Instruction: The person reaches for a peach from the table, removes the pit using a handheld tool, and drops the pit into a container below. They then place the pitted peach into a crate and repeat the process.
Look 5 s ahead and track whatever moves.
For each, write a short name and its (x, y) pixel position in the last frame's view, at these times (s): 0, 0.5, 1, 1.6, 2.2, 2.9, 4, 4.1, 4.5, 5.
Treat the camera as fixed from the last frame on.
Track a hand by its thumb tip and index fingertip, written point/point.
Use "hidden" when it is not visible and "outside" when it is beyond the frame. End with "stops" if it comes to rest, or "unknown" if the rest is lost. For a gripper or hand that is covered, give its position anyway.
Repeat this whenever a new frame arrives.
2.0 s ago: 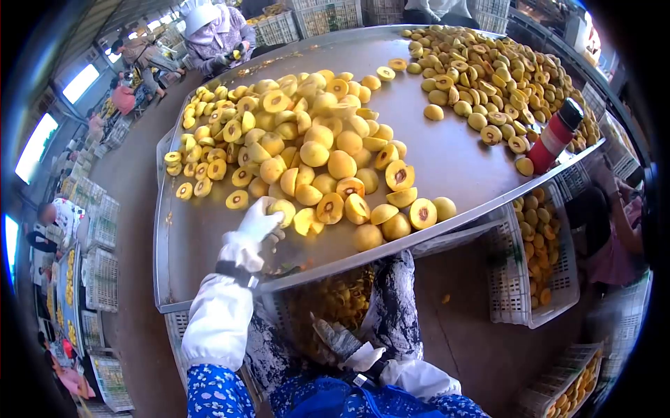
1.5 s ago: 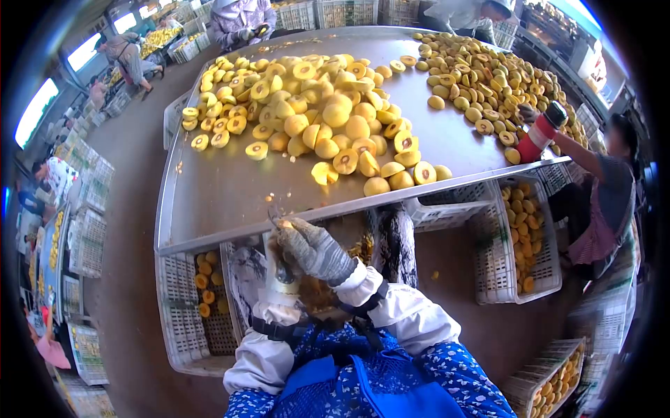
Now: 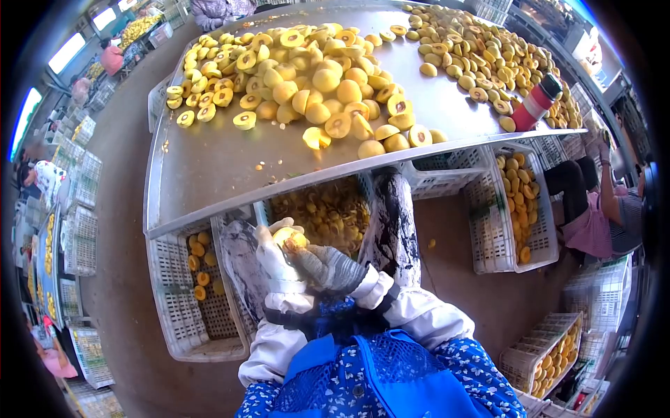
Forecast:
metal pitting tool: (292, 248) (296, 251) (310, 244) (314, 239) (317, 234) (307, 254) (288, 204) (283, 208) (287, 222) (309, 236)
yellow peach half: (290, 239) (296, 239) (264, 243) (258, 255) hidden hidden hidden hidden hidden hidden
yellow peach half: hidden hidden hidden hidden hidden hidden (267, 196) (271, 205) (278, 213) (296, 225)
left hand: (259, 226)/(289, 223) (263, 221)/(299, 222) (229, 233)/(263, 226) (233, 250)/(255, 246) (330, 142)/(320, 124) (251, 139)/(237, 124) (244, 184)/(264, 177) (264, 191)/(268, 183) (275, 206)/(270, 196) (275, 212)/(294, 212)
right hand: (299, 257)/(291, 258) (318, 258)/(303, 271) (311, 258)/(318, 251) (257, 272)/(255, 258) (315, 247)/(320, 248) (305, 265)/(313, 259) (307, 233)/(307, 216) (301, 231)/(304, 219) (296, 241)/(302, 230) (311, 254)/(320, 237)

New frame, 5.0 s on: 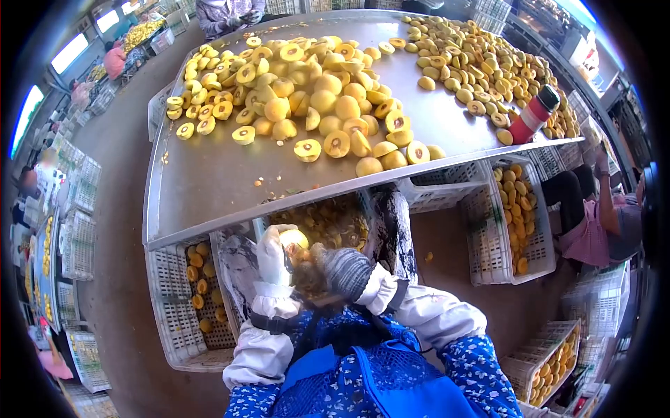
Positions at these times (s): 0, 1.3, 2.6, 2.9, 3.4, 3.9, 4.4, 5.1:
metal pitting tool: (308, 254) (295, 262) (315, 253) (315, 255) (291, 241) (292, 257) (301, 267) (306, 277)
yellow peach half: (307, 150) (307, 150) (307, 150) (305, 165) (267, 237) (280, 252) (291, 262) (296, 276)
left hand: (274, 229)/(292, 229) (255, 234)/(287, 236) (313, 150)/(306, 123) (314, 155)/(311, 145) (227, 222)/(268, 222) (238, 228)/(276, 236) (258, 231)/(291, 250) (276, 238)/(301, 263)
right hand: (309, 271)/(318, 254) (295, 270)/(293, 274) (321, 254)/(318, 274) (321, 259)/(314, 270) (302, 258)/(313, 250) (292, 268)/(305, 260) (305, 277)/(316, 266) (307, 288)/(312, 280)

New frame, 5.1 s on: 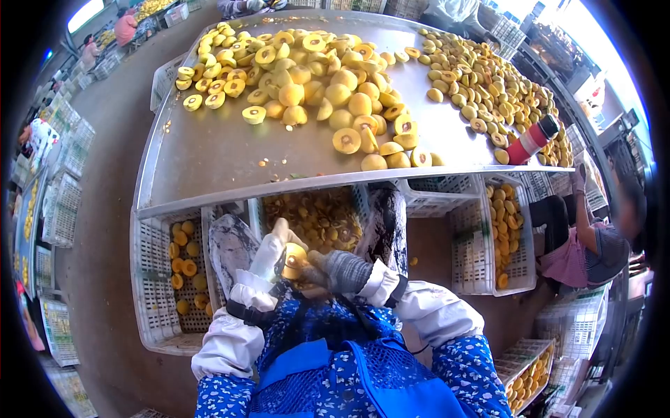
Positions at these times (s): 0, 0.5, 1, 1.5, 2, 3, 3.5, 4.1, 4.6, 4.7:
metal pitting tool: (305, 262) (290, 255) (291, 259) (311, 250) (321, 225) (306, 244) (303, 249) (313, 255) hidden hidden
yellow peach half: (294, 260) (289, 244) (267, 250) hidden hidden hidden hidden hidden hidden hidden
yellow peach half: (347, 141) (347, 141) (347, 141) (347, 141) (291, 165) (298, 233) (302, 236) hidden hidden hidden
yellow peach half: (368, 140) (368, 140) (368, 140) (368, 140) (368, 140) (368, 140) (368, 140) (368, 140) (368, 140) (371, 124)
left hand: (281, 218)/(301, 247) (258, 223)/(289, 231) (230, 237)/(270, 231) (348, 144)/(344, 120) (290, 148)/(299, 143) (277, 212)/(298, 217) (289, 214)/(302, 219) (188, 230)/(181, 228) (372, 140)/(370, 116) (371, 137)/(371, 122)
right hand: (305, 272)/(309, 266) (304, 255)/(294, 276) (310, 256)/(296, 276) (316, 249)/(311, 271) (320, 246)/(318, 233) (304, 271)/(301, 247) (311, 256)/(302, 264) (324, 251)/(317, 272) (315, 260)/(309, 278) (317, 259)/(310, 274)

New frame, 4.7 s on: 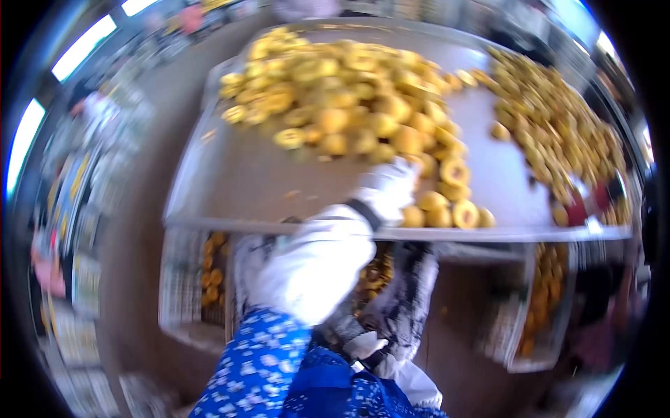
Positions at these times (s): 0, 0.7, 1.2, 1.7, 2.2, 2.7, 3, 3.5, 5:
yellow peach half: (414, 169) (318, 287) (278, 283) (289, 283) (293, 284) (286, 275) (287, 273) (287, 279) (275, 274)
left hand: (408, 187)/(412, 170) (301, 297)/(300, 268) (245, 275)/(271, 268) (261, 276)/(277, 268) (268, 270)/(282, 269) (272, 276)/(275, 267) (273, 276)/(277, 267) (263, 274)/(275, 270) (258, 279)/(261, 274)
right hand: (326, 305)/(319, 316) (326, 290)/(323, 278) (300, 311)/(299, 297) (293, 315)/(301, 300) (300, 312)/(303, 298) (291, 301)/(289, 299) (291, 301)/(288, 293) (285, 305)/(279, 311) (281, 297)/(278, 290)

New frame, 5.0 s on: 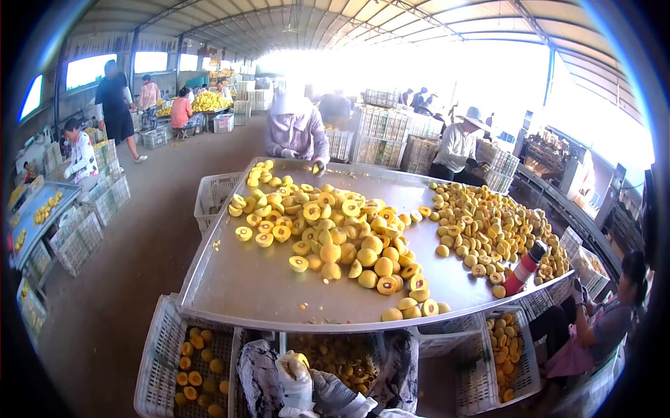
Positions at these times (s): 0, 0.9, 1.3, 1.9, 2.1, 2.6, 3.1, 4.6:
metal pitting tool: hidden (309, 394) (307, 395) (312, 384) (317, 377) (328, 359) (338, 343) (342, 355)
yellow peach half: (300, 361) (305, 382) (309, 385) (314, 370) (251, 363) hidden hidden hidden
yellow peach half: hidden hidden hidden hidden hidden hidden (310, 296) (349, 346)
left hand: (295, 360)/(294, 358) (288, 366)/(308, 367) (290, 367)/(311, 372) (293, 345)/(320, 358) (232, 341)/(253, 348) (346, 255)/(334, 238) (298, 279)/(316, 280) (338, 332)/(349, 338)
right hand: (306, 379)/(300, 376) (322, 393)/(311, 408) (326, 400)/(311, 407) (319, 398)/(311, 403) (321, 376)/(314, 384) (346, 333)/(337, 337) (346, 352)/(341, 339) (349, 373)/(338, 356)

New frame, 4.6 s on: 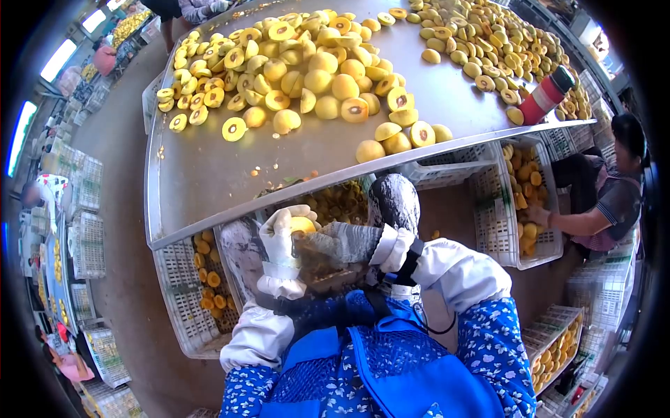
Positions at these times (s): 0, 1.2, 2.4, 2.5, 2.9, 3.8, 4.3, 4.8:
metal pitting tool: (300, 235) (293, 244) (291, 230) (293, 233) (303, 234) (308, 243) (318, 252) (293, 252)
yellow peach half: (234, 129) (237, 131) (281, 219) (287, 222) (293, 229) (295, 238) (307, 259) (293, 236)
left hand: (280, 210)/(302, 211) (240, 128)/(237, 119) (261, 211)/(276, 208) (273, 209)/(286, 212) (272, 215)/(286, 207) (268, 217)/(296, 222) (298, 230)/(313, 238) (266, 220)/(288, 224)
right hand: (316, 257)/(296, 238) (301, 253)/(294, 248) (294, 241)/(304, 236) (300, 246)/(312, 236) (311, 242)/(315, 235) (309, 251)/(320, 242) (330, 266)/(331, 252) (299, 263)/(298, 272)

